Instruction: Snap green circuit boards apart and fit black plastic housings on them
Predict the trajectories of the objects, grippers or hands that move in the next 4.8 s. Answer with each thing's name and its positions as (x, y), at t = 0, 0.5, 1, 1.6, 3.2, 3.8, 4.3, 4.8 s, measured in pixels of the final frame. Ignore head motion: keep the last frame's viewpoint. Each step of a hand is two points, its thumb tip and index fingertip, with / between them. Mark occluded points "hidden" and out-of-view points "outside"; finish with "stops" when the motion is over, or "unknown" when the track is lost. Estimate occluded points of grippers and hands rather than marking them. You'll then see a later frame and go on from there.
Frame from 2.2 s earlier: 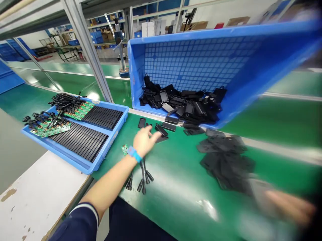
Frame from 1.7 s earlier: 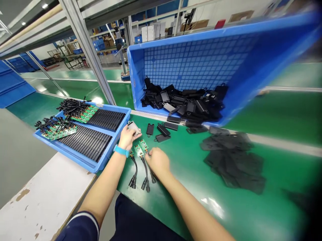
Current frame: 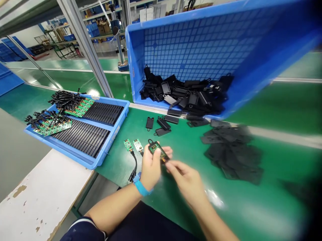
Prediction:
black plastic housing shell: (156, 150) (149, 145) (162, 149) (165, 149) hidden hidden hidden hidden
small green circuit board with cable: (158, 152) (148, 147) (162, 150) (165, 150) hidden hidden hidden hidden
black plastic housing shell: (149, 123) (149, 123) (149, 123) (149, 123) (147, 119) (148, 154) (156, 153) (155, 153)
small green circuit board with cable: (138, 145) (138, 145) (138, 145) (138, 145) (138, 145) (155, 154) stops
left hand: (158, 148)/(158, 144) (151, 144)/(150, 139) (159, 147)/(164, 151) (161, 148)/(167, 152) (145, 119)/(143, 119) (146, 144)/(147, 143) (156, 150)/(156, 143) (157, 150)/(157, 147)
right hand: (167, 163)/(164, 168) (172, 150)/(170, 151) (199, 140)/(203, 134) (212, 143)/(214, 137) (159, 157)/(161, 156) (168, 165)/(169, 168) (168, 166)/(166, 174) (164, 167)/(164, 173)

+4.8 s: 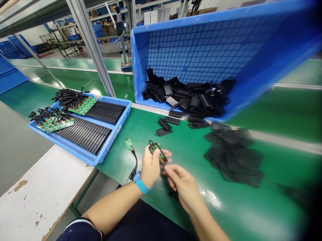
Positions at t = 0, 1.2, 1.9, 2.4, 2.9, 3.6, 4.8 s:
black plastic housing shell: (157, 152) (166, 151) (173, 151) (200, 170) hidden hidden hidden
small green circuit board with cable: (158, 154) (165, 152) hidden hidden hidden hidden hidden
flat black plastic cover: hidden (214, 153) (172, 152) (198, 168) hidden hidden hidden
black plastic housing shell: (164, 132) (164, 132) (164, 132) (164, 132) (160, 133) (157, 151) (161, 152)
small green circuit board with cable: (129, 144) (129, 144) (129, 144) (129, 144) (129, 144) (161, 151) (163, 154)
left hand: (159, 149)/(160, 147) (165, 152)/(164, 154) (175, 157)/(174, 151) (194, 173)/(192, 159) (160, 133)/(158, 130) (152, 144)/(159, 142) (165, 150)/(165, 148)
right hand: (166, 165)/(165, 172) (218, 155)/(213, 144) (179, 162)/(175, 160) (212, 171)/(206, 171) unknown

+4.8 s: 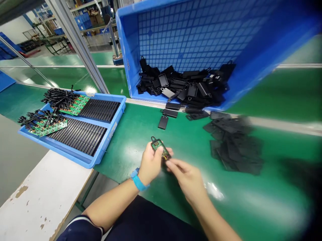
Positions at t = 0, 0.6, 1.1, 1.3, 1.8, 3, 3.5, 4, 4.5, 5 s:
black plastic housing shell: (159, 149) (151, 143) (171, 145) (173, 144) (171, 147) hidden hidden hidden hidden hidden
small green circuit board with cable: (161, 151) (152, 145) (171, 145) hidden hidden hidden hidden hidden hidden hidden
flat black plastic cover: hidden (235, 154) (182, 147) (174, 145) (176, 149) hidden hidden hidden hidden hidden
green circuit board panel with cables: (49, 127) (49, 127) (49, 127) (49, 127) (49, 127) (48, 128) (26, 125) (109, 179) (177, 149) (174, 148)
left hand: (163, 146)/(163, 143) (154, 141)/(156, 143) (172, 147)/(176, 148) (174, 150)/(178, 149) (174, 155)/(170, 145) (43, 120)/(39, 124) (30, 124)/(25, 124) (148, 147)/(145, 143) (149, 142)/(163, 142) (148, 139)/(164, 141)
right hand: (168, 161)/(166, 164) (231, 151)/(236, 153) (189, 149)/(188, 149) (179, 152)/(179, 153) (180, 157)/(181, 158) unknown

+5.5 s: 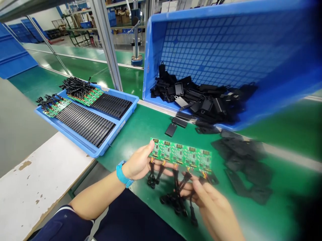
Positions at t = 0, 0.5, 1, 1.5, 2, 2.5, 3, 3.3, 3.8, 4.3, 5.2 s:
green circuit board panel with cables: (181, 155) (176, 156) (182, 162) (182, 161) (185, 162) (189, 165) (190, 167) (191, 169) (187, 167) (190, 171) (184, 168)
left hand: (154, 141)/(170, 146) (158, 146)/(172, 149) (170, 164)/(171, 147) (176, 170)/(175, 151) (173, 170)/(175, 153) (173, 173)/(178, 156) (171, 173)/(178, 158) (171, 174)/(178, 158) (169, 172)/(171, 156) (170, 175)/(173, 159) (169, 172)/(169, 156)
right hand: (191, 179)/(183, 179) (188, 178)/(180, 177) (166, 159)/(163, 151) (169, 162)/(165, 162) (179, 159)/(179, 160) (182, 163)/(179, 166) (188, 162)/(187, 168) (190, 165)/(185, 160) (194, 169)/(191, 175) (197, 161)/(194, 157) (208, 160)/(205, 165)

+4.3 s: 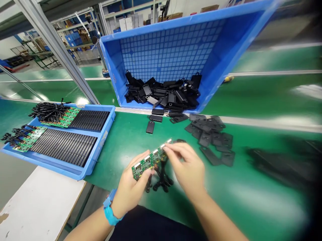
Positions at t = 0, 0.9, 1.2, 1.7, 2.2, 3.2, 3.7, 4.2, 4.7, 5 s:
green circuit board panel with cables: (152, 160) (151, 160) (151, 160) (151, 160) (151, 161) (144, 151) (135, 147) (128, 146) (118, 149) (114, 153)
left hand: (149, 170)/(150, 154) (148, 168)/(147, 153) (148, 170)/(149, 157) (148, 170)/(148, 155) (147, 170)/(146, 155) (139, 154)/(140, 150) (136, 147)/(137, 146) (128, 144)/(130, 143) (117, 150)/(120, 147) (117, 151)/(119, 151)
right hand: (167, 149)/(164, 147) (175, 146)/(175, 151) (174, 144)/(173, 141) (174, 145)/(173, 145) (175, 145)/(174, 148) (159, 146)/(158, 145) (153, 137)/(156, 133) (137, 139)/(137, 136) (123, 146)/(121, 141) (123, 144)/(121, 143)

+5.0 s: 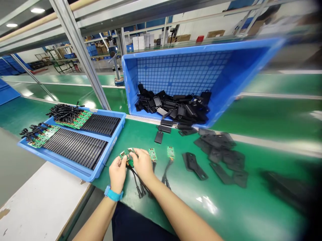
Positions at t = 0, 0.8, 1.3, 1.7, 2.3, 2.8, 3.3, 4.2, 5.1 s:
small green circuit board with cable: (171, 153) (189, 148) (184, 165) (172, 169) (169, 171) (170, 170) (169, 168) (164, 157) hidden
black plastic housing shell: (159, 137) (160, 135) (168, 164) (168, 165) (167, 169) (168, 168) (167, 166) (163, 157) (177, 170)
flat black plastic cover: hidden hidden (192, 160) (192, 160) (192, 160) (192, 160) (192, 160) (191, 156) (182, 171)
left hand: (127, 156)/(128, 157) (169, 140)/(161, 130) (162, 160)/(169, 157) (162, 160)/(171, 158) (170, 164)/(168, 160) (170, 162)/(168, 160) (169, 162)/(168, 159) (164, 160)/(166, 159) (182, 178)/(180, 165)
right hand: (133, 150)/(130, 148) (191, 166)/(191, 172) (196, 190)/(191, 190) (181, 187)/(178, 193) (177, 184)/(175, 189) (178, 181)/(178, 190) (177, 182)/(174, 187) (193, 159)/(191, 162) (185, 169)/(178, 167)

